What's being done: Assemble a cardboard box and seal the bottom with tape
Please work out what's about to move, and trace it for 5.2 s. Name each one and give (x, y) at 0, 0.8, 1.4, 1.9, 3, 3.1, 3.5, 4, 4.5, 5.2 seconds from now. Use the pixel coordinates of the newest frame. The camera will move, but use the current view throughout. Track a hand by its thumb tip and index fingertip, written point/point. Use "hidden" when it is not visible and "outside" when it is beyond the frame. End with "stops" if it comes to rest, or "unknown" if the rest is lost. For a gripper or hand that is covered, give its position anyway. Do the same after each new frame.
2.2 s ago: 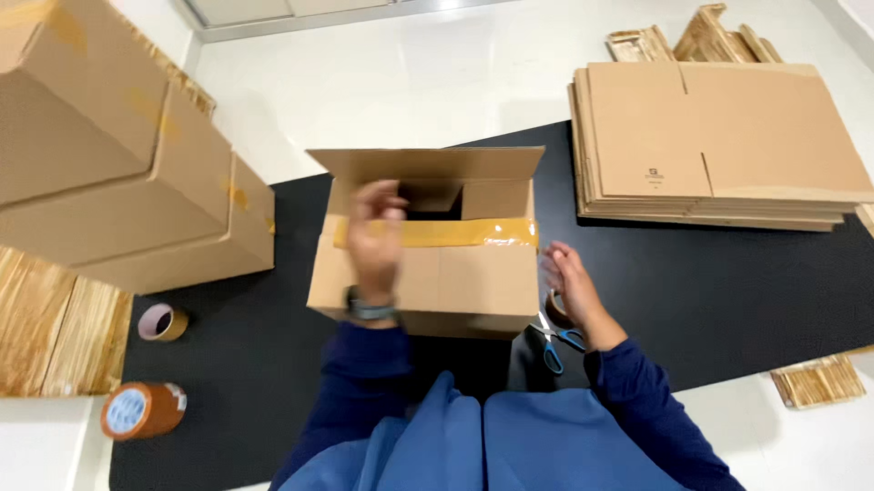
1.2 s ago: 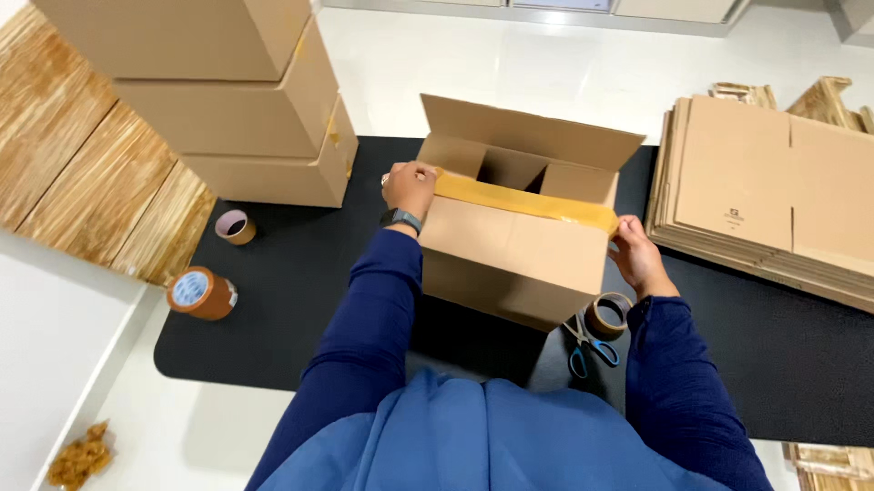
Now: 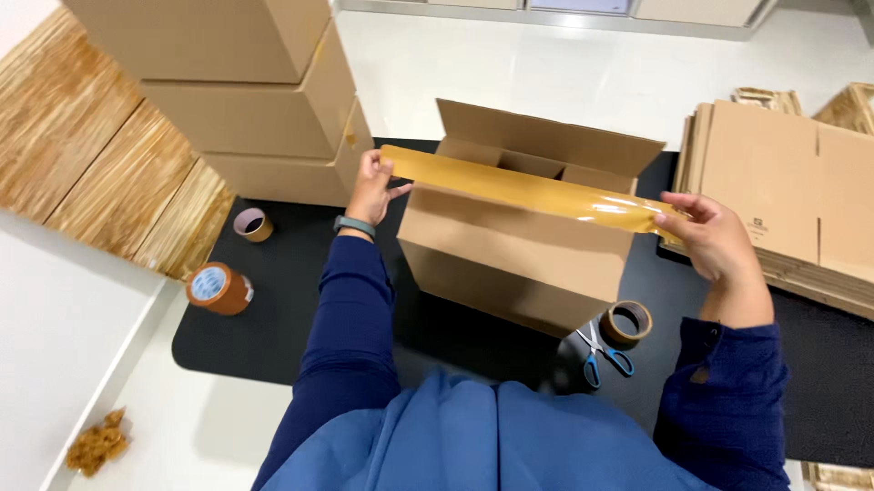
left hand: (383, 157)/(382, 151) (408, 167)/(396, 153) (410, 172)/(394, 153) (408, 171)/(388, 151) (412, 179)/(380, 162) (412, 183)/(382, 169) (432, 196)/(373, 181) (438, 196)/(426, 181) (437, 196)/(431, 184) (432, 203)/(427, 194)
right hand: (655, 218)/(656, 196) (666, 214)/(672, 224) (652, 220)/(665, 215) (652, 221)/(662, 220) (646, 218)/(659, 217) (649, 217)/(663, 215) (663, 209)/(676, 208) (635, 208)/(677, 202) (609, 196)/(677, 193) (639, 216)/(652, 190)

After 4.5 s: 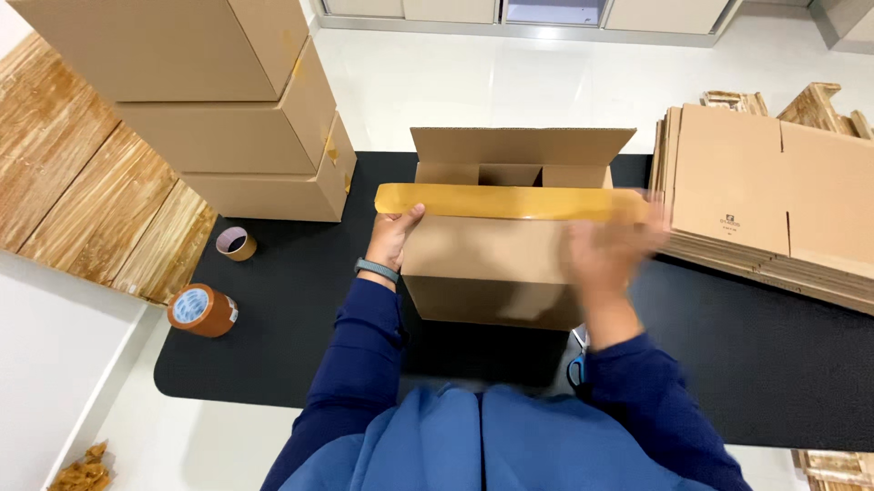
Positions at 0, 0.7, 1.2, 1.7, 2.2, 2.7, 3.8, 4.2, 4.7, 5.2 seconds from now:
left hand: (421, 209)/(414, 197) (416, 216)/(411, 207) (420, 205)/(410, 190) (422, 208)/(384, 185) (426, 210)/(381, 185) (501, 234)/(499, 204) (474, 220)/(470, 202) (464, 219)/(425, 196) (466, 222)/(415, 194) (445, 222)/(419, 208)
right hand: (588, 202)/(653, 197) (618, 220)/(630, 194) (552, 134)/(559, 127) (557, 199)/(569, 192) (562, 214)/(557, 196) (556, 216)/(552, 194) (555, 230)/(555, 211) (566, 225)/(578, 210) (577, 222)/(602, 207) (582, 221)/(605, 229)

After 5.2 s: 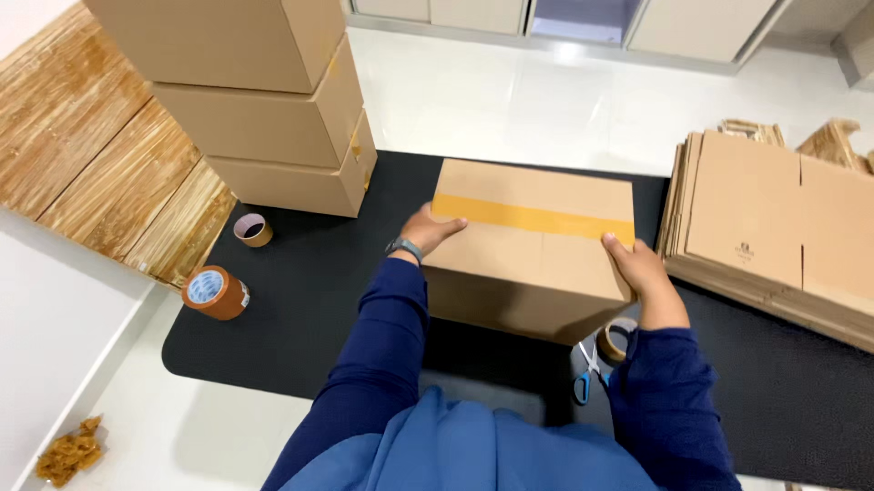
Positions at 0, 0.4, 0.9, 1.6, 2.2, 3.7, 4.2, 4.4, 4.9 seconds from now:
brown cardboard box: (530, 248) (530, 246) (529, 247) (529, 242) (531, 221) (527, 236) (527, 268) stops
strip of yellow-brown packing tape: (533, 220) (532, 219) (533, 218) (529, 222) (519, 290) hidden hidden hidden hidden
left hand: (468, 224)/(442, 209) (449, 213)/(438, 205) (437, 193)/(449, 211) (441, 203)/(446, 201) (432, 278)/(421, 245) (426, 284)/(419, 261) (427, 329)/(418, 318) (421, 316)/(411, 291) (426, 290)/(430, 265)
right hand: (603, 235)/(624, 245) (602, 232)/(600, 245) (632, 207)/(615, 227) (610, 219)/(606, 239) (611, 296)/(616, 278) (601, 298)/(618, 287) (588, 348)/(606, 339) (613, 348)/(614, 334) (656, 301)/(634, 269)

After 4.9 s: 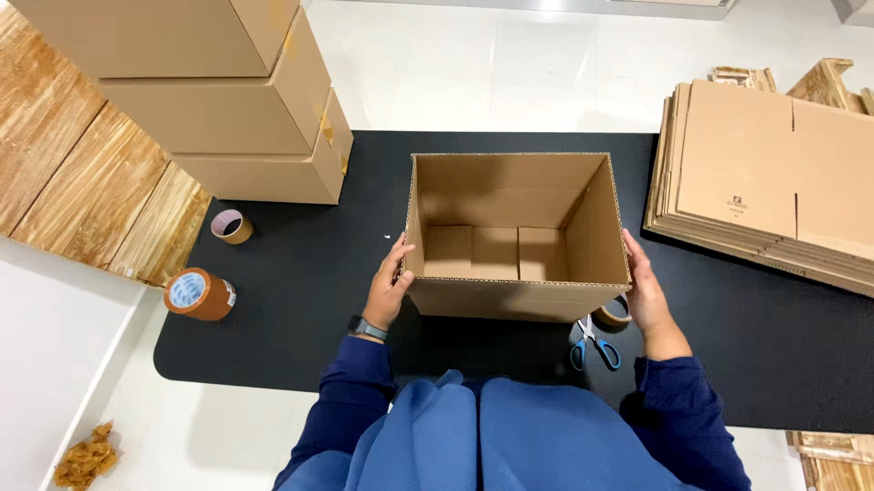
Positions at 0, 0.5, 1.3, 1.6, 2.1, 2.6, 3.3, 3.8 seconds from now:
brown cardboard box: (516, 239) (505, 241) (503, 244) (503, 246) (503, 242) (496, 246) (498, 255) (500, 254)
left hand: (412, 271)/(414, 245) (401, 300)/(425, 258) (431, 283)/(406, 259) (433, 283)/(376, 252) (433, 280)/(431, 256) (473, 292)/(469, 273) (471, 290)/(470, 271) (493, 276)/(484, 243)
right hand: (648, 261)/(624, 231) (636, 266)/(572, 269) (581, 307)/(588, 309) (580, 283)/(587, 282) (582, 282)/(593, 261) (544, 212)/(552, 172) (527, 264)/(537, 235) (524, 267)/(533, 247)

